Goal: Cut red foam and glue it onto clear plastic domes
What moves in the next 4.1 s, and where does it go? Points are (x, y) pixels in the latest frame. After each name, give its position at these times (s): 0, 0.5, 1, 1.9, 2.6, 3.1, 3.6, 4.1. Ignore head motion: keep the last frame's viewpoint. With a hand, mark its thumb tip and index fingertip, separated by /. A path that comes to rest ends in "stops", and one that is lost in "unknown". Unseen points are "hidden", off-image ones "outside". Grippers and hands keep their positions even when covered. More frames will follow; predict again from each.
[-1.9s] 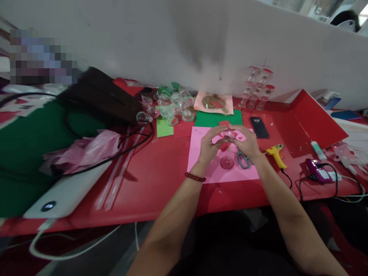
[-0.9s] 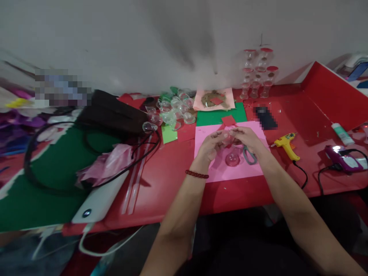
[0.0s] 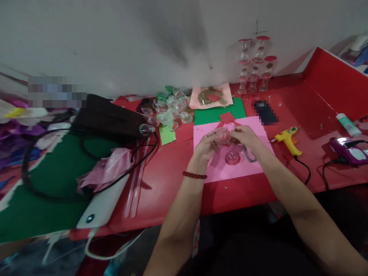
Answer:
left hand: (223, 135)/(223, 129) (223, 133)/(222, 125) (221, 132)/(216, 123) (223, 134)/(215, 118) stops

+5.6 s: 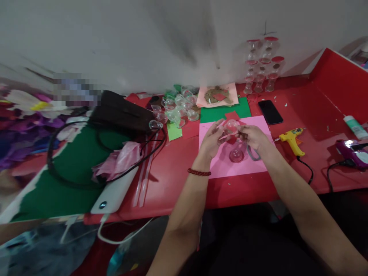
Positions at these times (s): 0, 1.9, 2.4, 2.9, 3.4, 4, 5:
clear plastic dome with red foam base: (232, 127) (210, 137) stops
yellow hot glue gun: (292, 140) (297, 130) (267, 148) (256, 149) (254, 149) stops
left hand: (224, 126)/(223, 120) (200, 120)/(202, 125) (233, 159)/(236, 146) (235, 158)/(239, 151) (235, 158)/(239, 152) (235, 157)/(238, 152) (236, 158)/(240, 150)

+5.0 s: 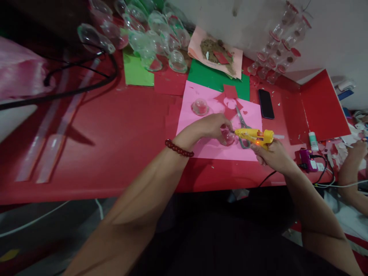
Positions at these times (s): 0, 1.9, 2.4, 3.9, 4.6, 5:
clear plastic dome with red foam base: (200, 107) hidden (240, 116) (239, 130) (237, 129) (235, 129)
yellow hot glue gun: (256, 137) (284, 134) stops
right hand: (247, 144)/(258, 157) (268, 119)/(267, 114) (236, 124)/(239, 105) (240, 139)/(236, 118) (231, 140)/(226, 119) (227, 138)/(226, 118)

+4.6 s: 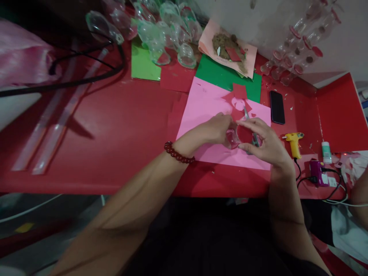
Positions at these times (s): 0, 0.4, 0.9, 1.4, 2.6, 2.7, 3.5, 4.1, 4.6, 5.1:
clear plastic dome with red foam base: (244, 134) (242, 134) (241, 132) (238, 131) (253, 112) (249, 114) (248, 131) (246, 122) (248, 125) (240, 124)
clear plastic dome with red foam base: (232, 139) (230, 139) (230, 138) (232, 140) (238, 115) (235, 114) (241, 125) (235, 119) (239, 118) (229, 124)
left hand: (232, 147)/(231, 138) (233, 147)/(232, 136) (233, 147)/(230, 137) (234, 147)/(236, 138) (242, 104)/(241, 104) (239, 100)/(241, 105) (241, 107)/(249, 111) (238, 103)/(241, 108) (239, 98)/(242, 106) (232, 98)/(236, 113)
right hand: (236, 146)/(233, 122) (231, 144)/(233, 121) (232, 142)/(237, 119) (238, 142)/(228, 128) (261, 112)/(252, 95) (257, 113)/(248, 100) (264, 117)/(245, 124) unknown

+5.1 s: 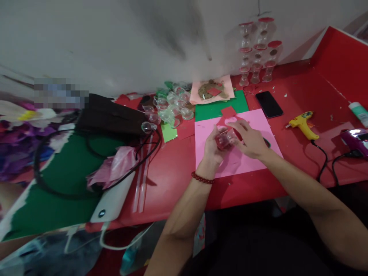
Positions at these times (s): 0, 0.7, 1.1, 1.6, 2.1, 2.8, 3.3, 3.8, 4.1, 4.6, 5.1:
clear plastic dome with red foam base: (231, 136) (240, 127) (235, 126) (231, 125) (232, 125) (228, 123) (224, 130) (224, 129) (231, 133) stops
clear plastic dome with red foam base: (222, 141) (229, 131) (223, 132) (219, 133) (223, 135) (232, 137) (235, 137) (230, 137) (231, 140) (233, 141) (225, 142)
left hand: (216, 122)/(226, 130) (234, 132)/(228, 121) (218, 124)/(221, 123) (211, 122)/(222, 128) (218, 125)/(231, 132) (229, 128)/(239, 129) (217, 123)/(225, 124) (223, 127)/(225, 126) (229, 127)/(229, 127) (226, 125)/(230, 128) (226, 125)/(229, 130)
right hand: (229, 136)/(228, 127) (246, 114)/(240, 128) (241, 117)/(236, 113) (240, 123)/(236, 121) (241, 122)/(240, 127) (228, 142)/(231, 130) (229, 143)/(231, 131) (233, 136)/(231, 126) (234, 127)/(233, 130) (237, 123)/(239, 133) (233, 131)/(225, 122)

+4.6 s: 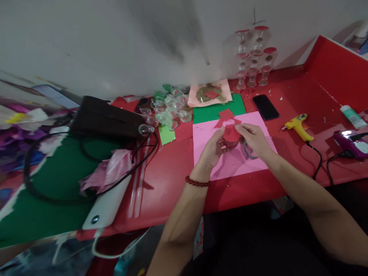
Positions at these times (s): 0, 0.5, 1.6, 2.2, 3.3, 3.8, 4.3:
clear plastic dome with red foam base: (231, 134) (230, 136) (232, 139) (233, 142) (234, 143) (236, 146) (235, 146)
clear plastic dome with red foam base: (231, 143) (223, 144) (226, 141) (227, 142) (227, 144) stops
left hand: (224, 127)/(228, 130) (224, 127)/(227, 132) (223, 133)/(224, 137) (224, 136)/(226, 137) (224, 132)/(227, 139) (227, 134)/(229, 144) (226, 135)/(229, 144)
right hand: (234, 125)/(237, 135) (231, 133)/(223, 124) (233, 131)/(232, 137) (234, 137)/(232, 138) (236, 131)/(233, 140) (237, 134)/(235, 144) (238, 134)/(235, 143)

